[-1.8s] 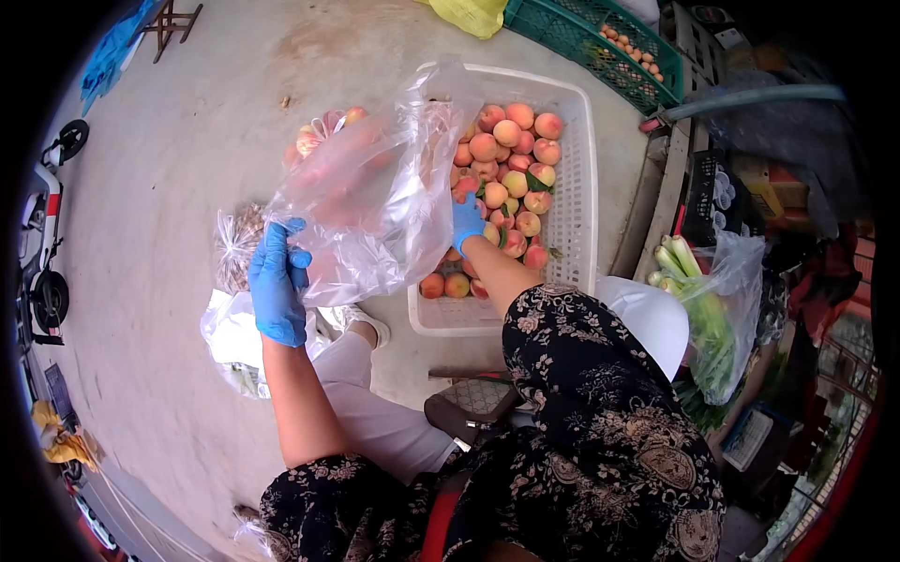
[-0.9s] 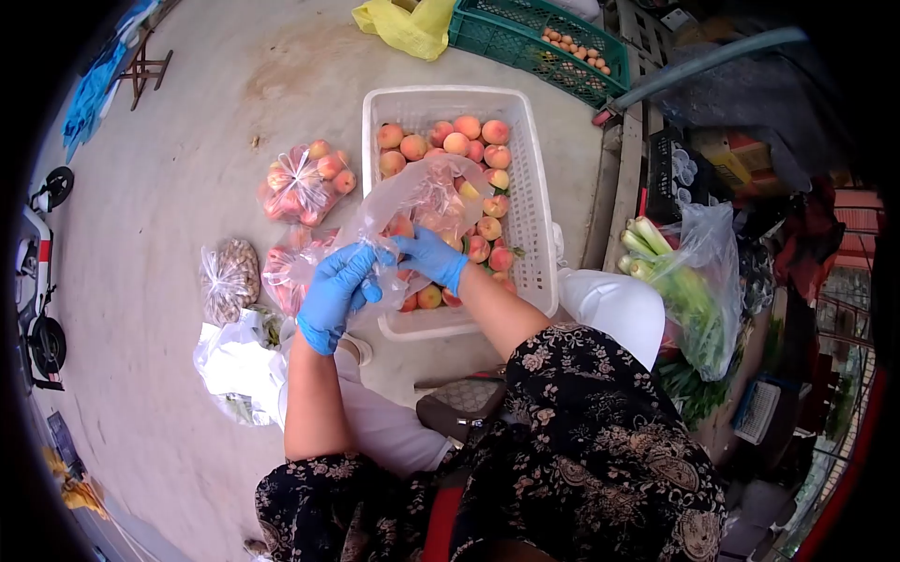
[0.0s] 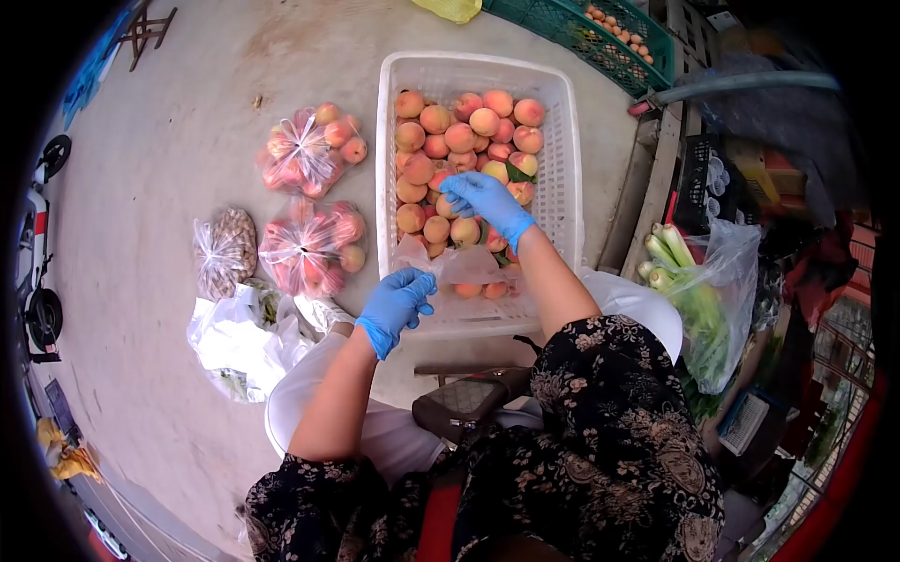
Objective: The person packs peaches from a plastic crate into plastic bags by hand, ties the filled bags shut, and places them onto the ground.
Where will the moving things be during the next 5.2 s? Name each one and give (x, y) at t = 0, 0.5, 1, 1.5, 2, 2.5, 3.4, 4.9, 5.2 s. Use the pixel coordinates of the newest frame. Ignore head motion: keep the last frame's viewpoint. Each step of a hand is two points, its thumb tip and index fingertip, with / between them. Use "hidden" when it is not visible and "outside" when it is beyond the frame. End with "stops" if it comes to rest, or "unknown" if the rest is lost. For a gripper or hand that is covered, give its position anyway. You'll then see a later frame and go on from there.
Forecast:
clear plastic bag: (453, 278) (432, 257) (455, 282) (451, 278) (446, 268) (450, 269) (448, 283) (460, 249) (456, 249)
pair of peaches: (416, 178) (416, 169) (483, 280) hidden hidden hidden hidden hidden hidden
left hand: (431, 275)/(431, 285) (434, 283)/(430, 285) (420, 263)/(425, 272) (424, 279)/(429, 287) (415, 266)/(416, 273) (411, 273)/(407, 281) (403, 261)/(401, 268) (400, 205)/(411, 200) (401, 212)/(408, 206)
right hand: (450, 183)/(444, 189) (405, 179)/(422, 165) (515, 268)/(476, 259) (466, 246)/(464, 258) (481, 231)/(453, 218) (489, 231)/(471, 219) (470, 236)/(460, 211) (520, 150)/(523, 137) (517, 156)/(518, 139)

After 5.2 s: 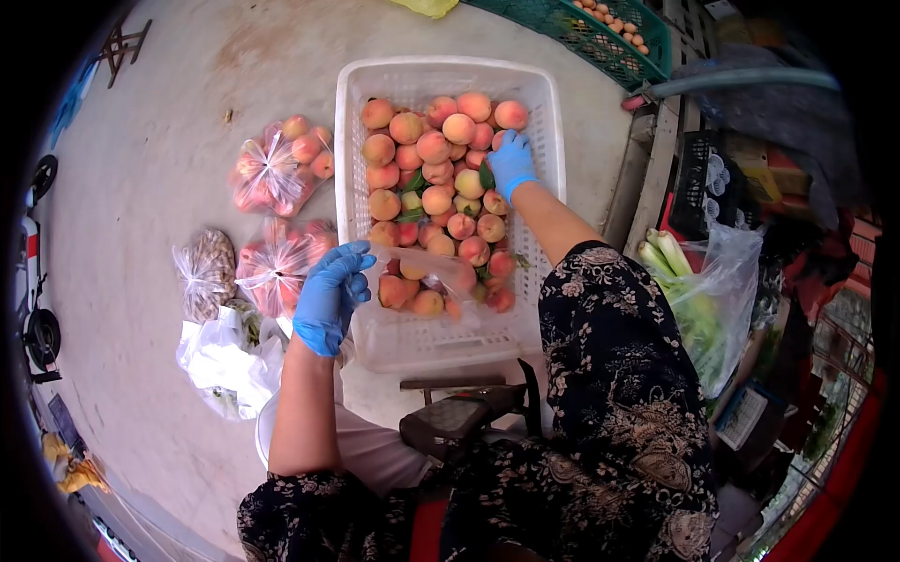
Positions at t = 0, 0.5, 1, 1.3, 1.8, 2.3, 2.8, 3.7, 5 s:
clear plastic bag: (418, 292) (417, 317) (418, 295) (412, 284) (410, 311) (396, 313) (400, 281) (397, 329) (411, 298)
pair of peaches: (503, 143) (399, 301) (406, 283) (386, 283) (385, 293) hidden hidden hidden hidden
pair of peaches: hidden (499, 187) (499, 187) (498, 176) (434, 317) (408, 322) (375, 307) hidden hidden
pair of peaches: hidden hidden hidden hidden (428, 164) (428, 164) (433, 134) (388, 310) hidden
pair of peaches: hidden hidden hidden hidden hidden hidden hidden (447, 160) (448, 283)
left hand: (356, 256)/(365, 247) (360, 280)/(368, 261) (350, 274)/(356, 251) (344, 262)/(353, 242) (352, 284)/(363, 261) (327, 279)/(351, 270) (318, 252)/(345, 248) (337, 275)/(364, 271) (338, 246)/(366, 243)
right hand: (495, 166)/(496, 146) (416, 327)/(404, 306) (447, 217)/(461, 217) (490, 183)/(494, 169) (465, 292)/(434, 279) (420, 292)/(422, 283) (423, 165)/(435, 128) (401, 291)/(407, 270) (469, 250)/(443, 246)

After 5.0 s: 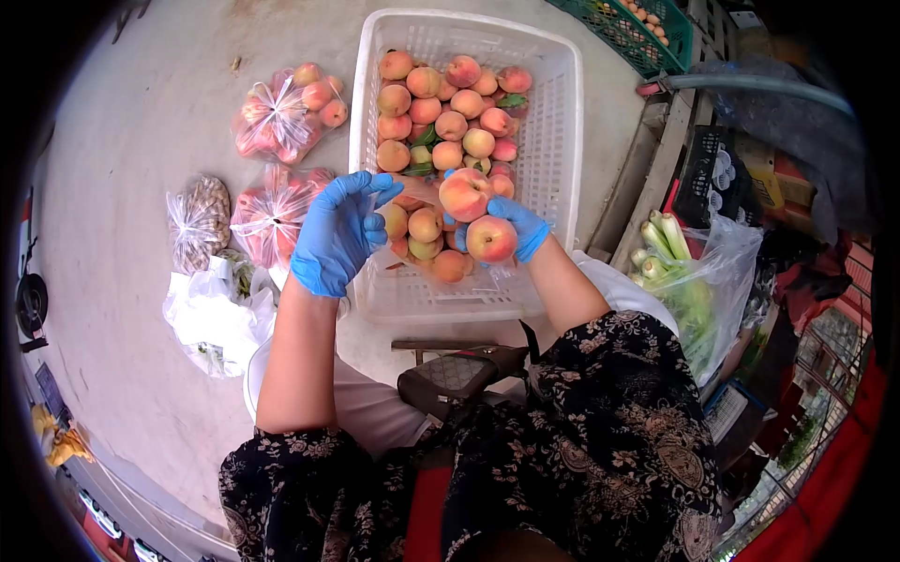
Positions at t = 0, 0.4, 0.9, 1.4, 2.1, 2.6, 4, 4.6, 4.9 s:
clear plastic bag: (429, 236) (437, 250) (415, 211) (414, 217) (419, 278) (418, 252) (467, 168) (461, 148) (456, 162)
pair of peaches: (478, 216) (455, 248) hidden hidden hidden hidden hidden hidden hidden
pair of peaches: (472, 76) (472, 76) (457, 62) (471, 82) (408, 271) hidden hidden hidden hidden
peach: hidden hidden hidden hidden hidden hidden (504, 199) (482, 221) (467, 155)
left hand: (356, 175)/(386, 176) (359, 195)/(385, 197) (348, 185)/(376, 185) (351, 182)/(377, 183) (359, 212)/(382, 213) (356, 214)/(373, 214) (350, 163)/(383, 152) (352, 168)/(385, 155) (360, 175)/(392, 163)
right hand: (486, 198)/(457, 194) (395, 248)/(400, 208) (426, 92)/(454, 64) (487, 83)/(476, 83) (485, 257)/(501, 237) (464, 250)/(500, 238) (487, 228)/(490, 205) (483, 240)/(488, 208) (470, 178)/(481, 124)

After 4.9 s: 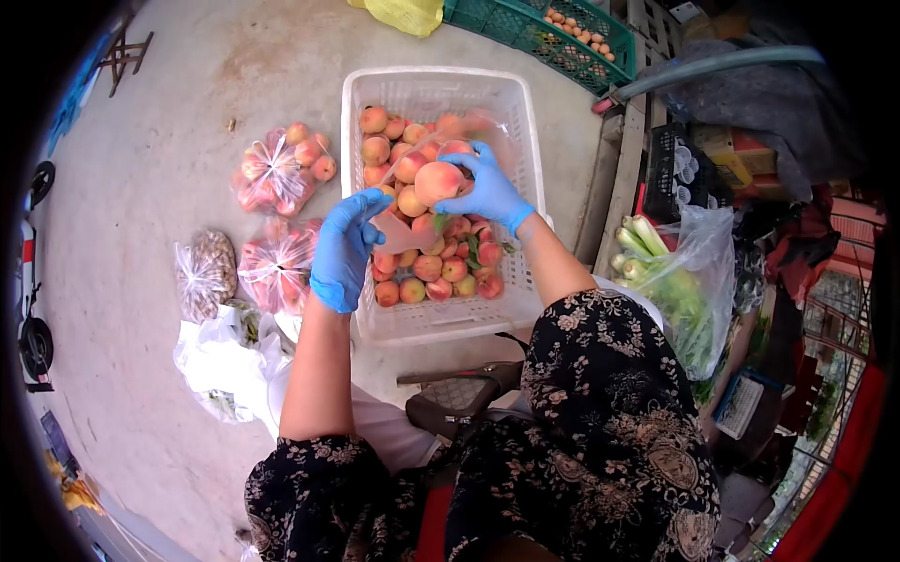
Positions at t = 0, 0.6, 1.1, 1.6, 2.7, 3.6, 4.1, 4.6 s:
clear plastic bag: (426, 185) (423, 187) (470, 223) (487, 250) (454, 255) (452, 261) (441, 271) (407, 299)
peach: (437, 183) (437, 171) (465, 212) hidden hidden hidden hidden hidden
left hand: (354, 202)/(377, 192) (361, 208)/(375, 206) (405, 246)/(429, 216) (470, 272)/(469, 274) (408, 266)/(411, 266) (465, 285)/(460, 247) (405, 266)/(412, 258) (451, 259)/(453, 274)
right hand: (442, 201)/(445, 157) (483, 145)/(487, 132) (534, 190)/(511, 183) (478, 290)/(465, 296) (493, 251)/(483, 247) (461, 260)/(455, 264) (502, 240)/(504, 253) (518, 251)/(519, 234)

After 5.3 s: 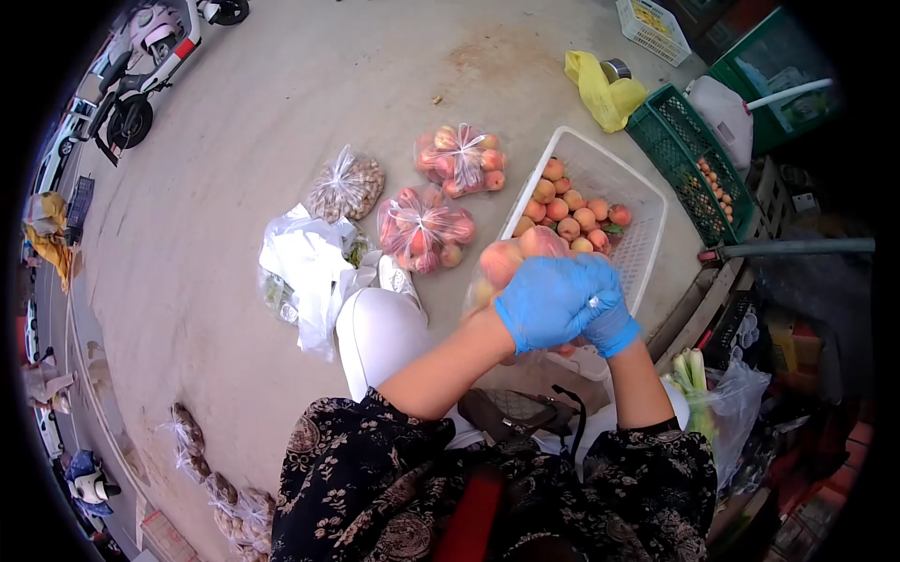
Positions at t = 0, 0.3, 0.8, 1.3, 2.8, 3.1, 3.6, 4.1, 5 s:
clear plastic bag: (527, 281) (487, 285) (466, 143) (495, 106) (500, 126) stops
stack of plastic bags: (309, 274) (309, 274) (309, 274) (309, 274) (300, 269) (313, 262) (307, 214) (454, 225) (512, 360)
left hand: (610, 306)/(598, 296) (490, 239)/(484, 245) (385, 180)/(375, 152) (425, 161)/(416, 141) (331, 283)/(312, 267) (316, 266)/(313, 266) (246, 221)/(255, 213) (420, 339)/(325, 231) (477, 362)/(516, 333)
right hand: (557, 293)/(563, 287) (482, 263)/(492, 259) (476, 84)/(485, 103) (518, 87)/(508, 91) (445, 201)/(437, 193) (455, 190)/(445, 185) (337, 258)/(351, 195) (499, 225)/(505, 195) (602, 375)/(610, 374)

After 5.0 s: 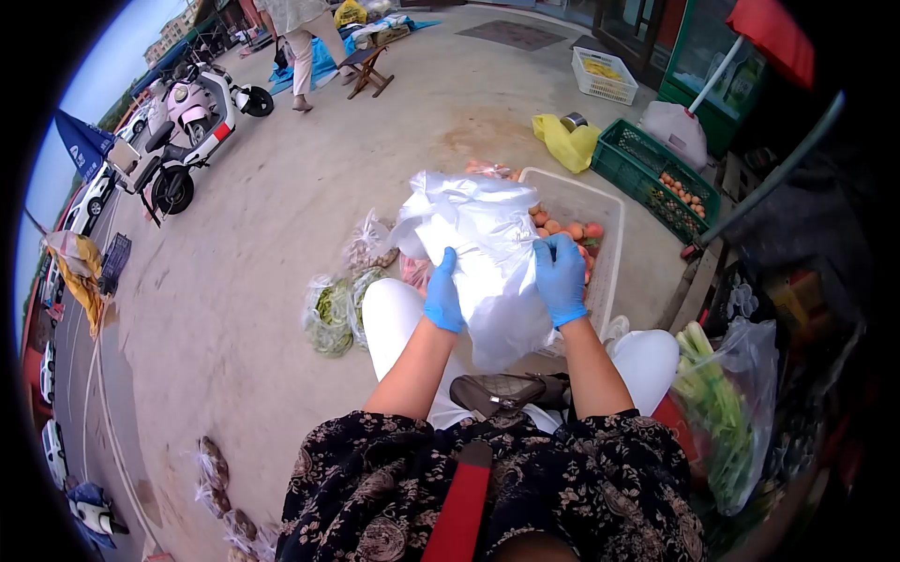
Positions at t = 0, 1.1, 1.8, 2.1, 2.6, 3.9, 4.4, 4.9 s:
stack of plastic bags: (481, 253) (464, 264) (489, 270) (495, 294) (345, 235) (398, 302) stops
clear plastic bag: hidden hidden (524, 300) (553, 255) (555, 248) (518, 286) (516, 279) (531, 283)
left hand: (457, 246)/(482, 240) (452, 259)/(465, 251) (492, 241)/(476, 218) (487, 266)/(482, 266) (323, 238)/(311, 242) (517, 238)/(516, 234) (492, 225)/(490, 213) (538, 298)/(535, 294)
right hand: (537, 243)/(546, 247) (489, 279)/(498, 277) (530, 207)/(521, 205) (606, 170)/(586, 166) (622, 244)/(624, 242) (564, 286)/(587, 252) (551, 289)/(552, 299) (540, 290)/(532, 288)

